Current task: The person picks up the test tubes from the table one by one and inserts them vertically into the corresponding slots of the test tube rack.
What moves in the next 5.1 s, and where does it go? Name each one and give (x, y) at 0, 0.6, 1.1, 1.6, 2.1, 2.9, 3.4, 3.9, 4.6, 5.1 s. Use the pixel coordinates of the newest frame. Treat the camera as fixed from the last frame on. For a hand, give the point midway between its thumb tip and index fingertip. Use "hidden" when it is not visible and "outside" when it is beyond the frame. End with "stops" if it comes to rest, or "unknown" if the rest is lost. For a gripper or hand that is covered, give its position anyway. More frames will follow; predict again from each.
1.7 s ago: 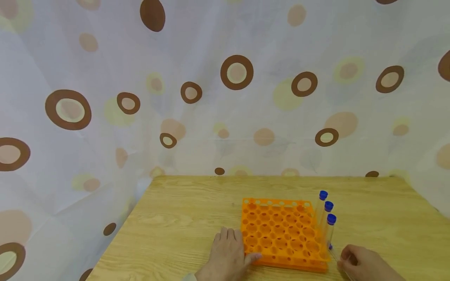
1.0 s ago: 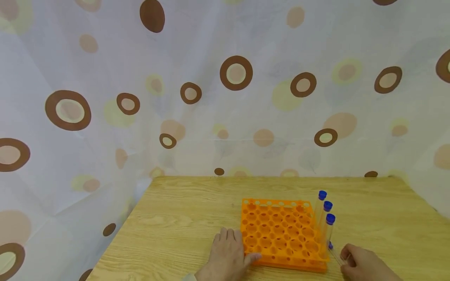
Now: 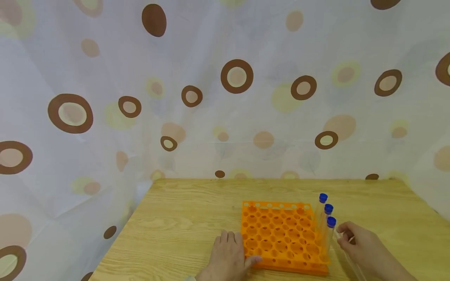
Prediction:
clear test tube with blue cap: (345, 249) (332, 219) (329, 201) (324, 200) (316, 203) stops
right hand: (336, 231) (333, 208) (331, 192) (326, 190) (322, 196) (317, 199) (328, 217) (330, 238) (318, 251) (319, 256)

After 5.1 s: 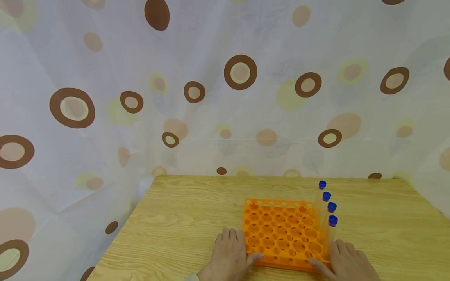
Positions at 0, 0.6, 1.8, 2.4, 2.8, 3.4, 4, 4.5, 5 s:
clear test tube with blue cap: hidden hidden (213, 266) (213, 266) (211, 262) (210, 256) (222, 227) (248, 220) (291, 224)
left hand: (255, 246) (255, 246) (241, 222) (218, 244) (216, 261) (217, 248) (230, 214) (253, 205) (292, 209)

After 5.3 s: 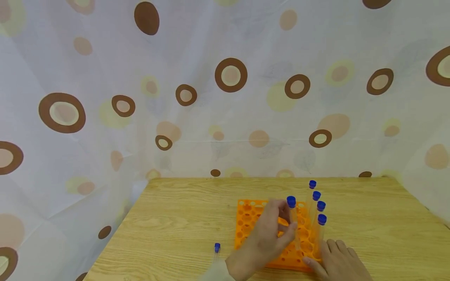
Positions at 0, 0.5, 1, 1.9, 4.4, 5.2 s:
clear test tube with blue cap: (295, 229) (298, 236) (301, 243) stops
clear test tube with blue cap: (215, 259) (215, 259) (215, 259) (215, 259) (214, 262) (222, 226)
left hand: (296, 214) (300, 223) (304, 230) (299, 226) (216, 272) (228, 221)

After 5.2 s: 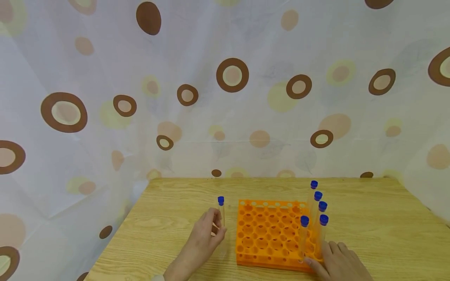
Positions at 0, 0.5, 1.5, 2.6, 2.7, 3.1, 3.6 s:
clear test tube with blue cap: (224, 226) (232, 216) (289, 214) (297, 218) (297, 219) (298, 222) (299, 226)
left hand: (229, 221) (237, 209) (292, 208) (302, 214) (302, 214) (302, 218) (303, 221)

